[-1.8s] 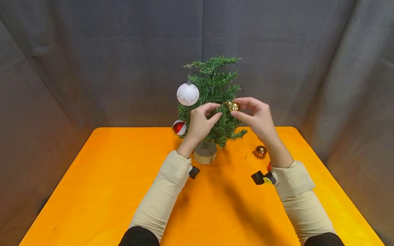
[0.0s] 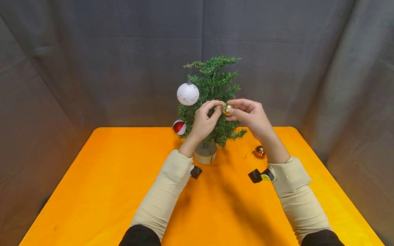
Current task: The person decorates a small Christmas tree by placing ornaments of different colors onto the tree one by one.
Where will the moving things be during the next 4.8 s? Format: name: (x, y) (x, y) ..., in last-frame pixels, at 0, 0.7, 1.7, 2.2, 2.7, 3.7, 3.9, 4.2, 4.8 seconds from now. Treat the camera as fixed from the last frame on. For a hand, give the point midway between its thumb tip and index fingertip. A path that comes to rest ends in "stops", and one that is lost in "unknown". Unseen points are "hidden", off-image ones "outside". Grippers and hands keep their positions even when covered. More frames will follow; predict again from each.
small gold ball ornament: (228, 110) (233, 115) (220, 121) (220, 121) (219, 121) (229, 119) (229, 120) (230, 121) (223, 124)
right hand: (226, 108) (231, 113) (224, 116) (222, 111) (223, 112) (226, 108) (224, 110) (224, 111) (219, 111)

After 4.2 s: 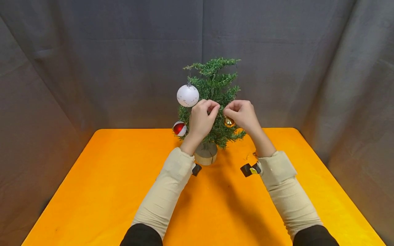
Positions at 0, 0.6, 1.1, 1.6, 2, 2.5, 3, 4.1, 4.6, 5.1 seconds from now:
small gold ball ornament: (230, 122) (223, 125) (217, 126) (216, 126) (217, 130) stops
left hand: (219, 108) (218, 109) (218, 110) (216, 111) (215, 109) (214, 110) (213, 112) (208, 121) (208, 126) (208, 132)
right hand: (224, 112) (219, 112) (218, 115) (218, 115) (219, 113) (220, 113) (226, 111) (244, 120) (251, 128) (257, 136)

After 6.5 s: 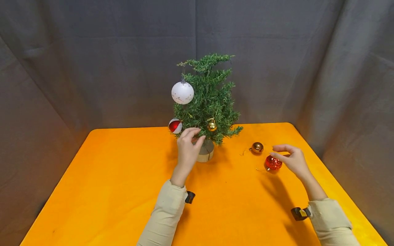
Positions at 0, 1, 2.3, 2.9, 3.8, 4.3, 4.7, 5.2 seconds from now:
large shiny red ball ornament: (273, 163) (273, 163) (273, 162) (273, 162) (274, 163) (273, 161) (271, 157) (268, 152)
right hand: (268, 149) (272, 156) (274, 160) (273, 159) (274, 160) (272, 160) (270, 158) (267, 153)

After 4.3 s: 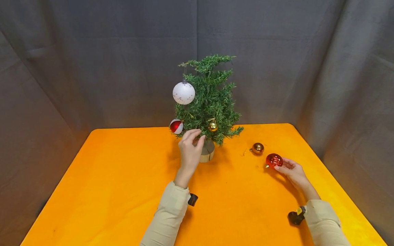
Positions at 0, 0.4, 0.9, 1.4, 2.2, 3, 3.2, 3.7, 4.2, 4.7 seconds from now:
large shiny red ball ornament: (274, 161) (272, 158) (268, 152) (261, 149) (253, 147) (240, 147) (237, 145) (229, 146) stops
left hand: (204, 132) (204, 132) (204, 133) (204, 133) (204, 133) (203, 133) (203, 133) (202, 135) (201, 139) (203, 142)
right hand: (273, 161) (271, 158) (267, 153) (261, 150) (253, 149) (241, 148) (238, 147) (231, 147) stops

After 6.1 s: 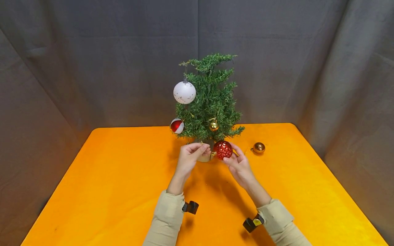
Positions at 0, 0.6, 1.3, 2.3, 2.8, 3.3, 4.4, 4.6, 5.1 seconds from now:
large shiny red ball ornament: (223, 150) (213, 157) (204, 162) (202, 160) (202, 158) (203, 154) (201, 152) stops
left hand: (208, 145) (207, 144) (207, 143) (205, 141) (203, 139) (200, 135) (199, 129) stops
right hand: (225, 149) (215, 156) (208, 153) (204, 145) (204, 144) (205, 139) (205, 132) stops

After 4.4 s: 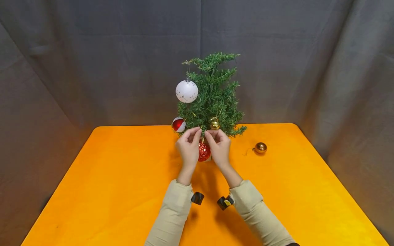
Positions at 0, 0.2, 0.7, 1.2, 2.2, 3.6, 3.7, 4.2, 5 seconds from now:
left hand: (201, 128) (201, 128) (200, 128) (200, 133) (202, 134) (207, 137) (209, 137) (220, 137) (227, 118)
right hand: (207, 131) (206, 131) (207, 131) (207, 134) (209, 137) (227, 146) (228, 147) (232, 149) (235, 149)

